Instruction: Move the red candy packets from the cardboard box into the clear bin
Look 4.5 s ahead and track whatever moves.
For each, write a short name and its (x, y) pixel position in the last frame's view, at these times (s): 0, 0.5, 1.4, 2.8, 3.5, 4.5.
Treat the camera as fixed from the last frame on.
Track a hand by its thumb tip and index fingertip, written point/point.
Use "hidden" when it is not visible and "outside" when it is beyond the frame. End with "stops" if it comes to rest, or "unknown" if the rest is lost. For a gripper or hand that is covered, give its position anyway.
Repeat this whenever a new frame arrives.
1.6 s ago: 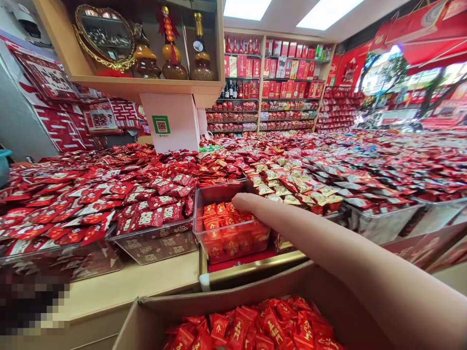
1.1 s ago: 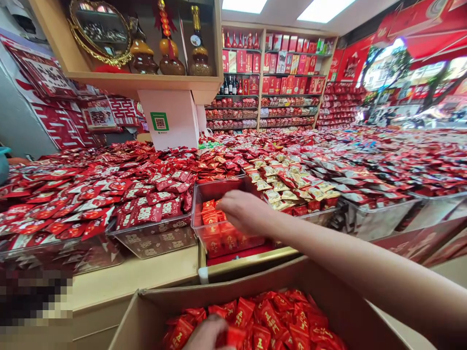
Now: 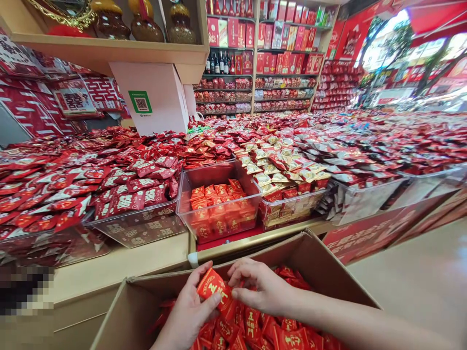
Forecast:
red candy packet with gold lettering: hidden hidden hidden (235, 323) (231, 296) (228, 293)
left hand: (224, 289)/(213, 261) (221, 283)/(209, 263) (211, 280)/(220, 282) (234, 332)/(227, 340) (233, 298)/(232, 285) (229, 299)/(230, 271)
right hand: (238, 297)/(232, 292) (232, 319)/(229, 305) (244, 193)/(241, 193) (253, 345)/(239, 317) (234, 294)/(234, 299) (242, 264)/(233, 275)

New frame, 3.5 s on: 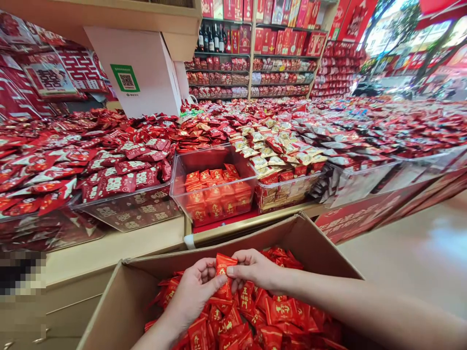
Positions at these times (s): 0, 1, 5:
left hand: (227, 274)/(226, 264) (223, 274)/(224, 250) (210, 270)/(210, 280)
right hand: (227, 271)/(228, 275) (236, 243)/(227, 254) (211, 300)/(214, 298)

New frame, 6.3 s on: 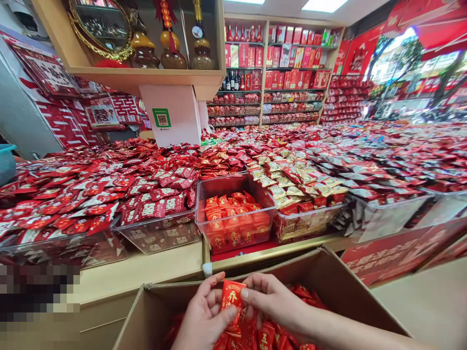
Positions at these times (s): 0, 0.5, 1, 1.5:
red candy packet with gold lettering: (233, 302) (237, 301) (238, 298) (216, 199)
left hand: (237, 303)/(225, 273) (241, 308)/(240, 280) (238, 309)/(229, 271) (230, 297)/(227, 275)
right hand: (241, 288)/(242, 292) (244, 288)/(244, 286) (240, 294)/(237, 292) (221, 198)/(223, 193)

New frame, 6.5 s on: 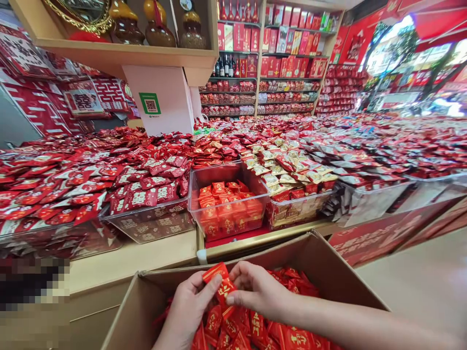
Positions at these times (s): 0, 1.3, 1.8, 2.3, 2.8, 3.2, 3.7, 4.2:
red candy packet with gold lettering: (221, 287) (201, 190) stops
red candy packet with gold lettering: hidden hidden hidden (234, 299) (228, 284) (227, 286) (222, 298) (221, 284)
left hand: (225, 277)/(227, 270) (221, 280)/(229, 295) unknown
right hand: (228, 306)/(231, 285) (204, 198)/(206, 194) (192, 192)/(196, 193) (238, 320)/(236, 305) (234, 286)/(230, 289) (234, 300)/(229, 287) (238, 306)/(237, 305) (241, 297)/(238, 299)

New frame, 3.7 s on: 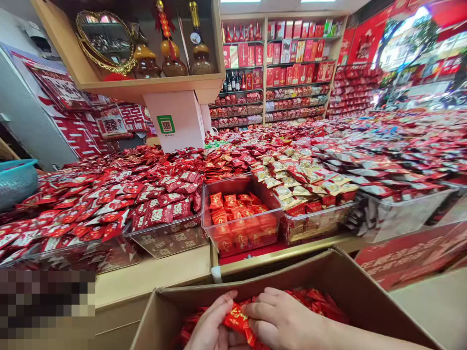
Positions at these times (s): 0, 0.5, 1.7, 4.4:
red candy packet with gold lettering: (239, 322) (238, 306) hidden hidden
left hand: (237, 299)/(238, 294) (233, 295)/(238, 286) (233, 296)/(249, 308) (255, 346)/(262, 317)
right hand: (257, 333)/(256, 331) (260, 323)/(257, 324) (225, 228)/(221, 225) (243, 218)/(236, 217)

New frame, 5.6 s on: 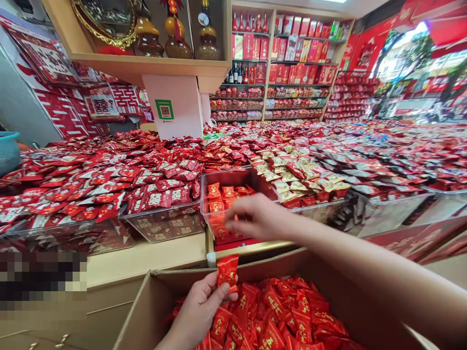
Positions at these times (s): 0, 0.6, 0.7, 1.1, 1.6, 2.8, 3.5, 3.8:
red candy packet with gold lettering: (227, 275) (233, 277) (230, 276) (240, 274) (245, 276) (214, 207) hidden hidden
left hand: (229, 282)/(237, 274) (231, 272)/(218, 253) (228, 272)/(217, 253) (241, 284)/(227, 257) (245, 290)/(247, 274) (237, 294)/(240, 287) unknown
right hand: (228, 227)/(223, 225) (252, 288)/(239, 278) (254, 290)/(241, 290) (244, 282)/(240, 275) (251, 269)/(250, 268) (222, 212)/(221, 210) (248, 252)/(243, 255) (259, 300)/(260, 293)

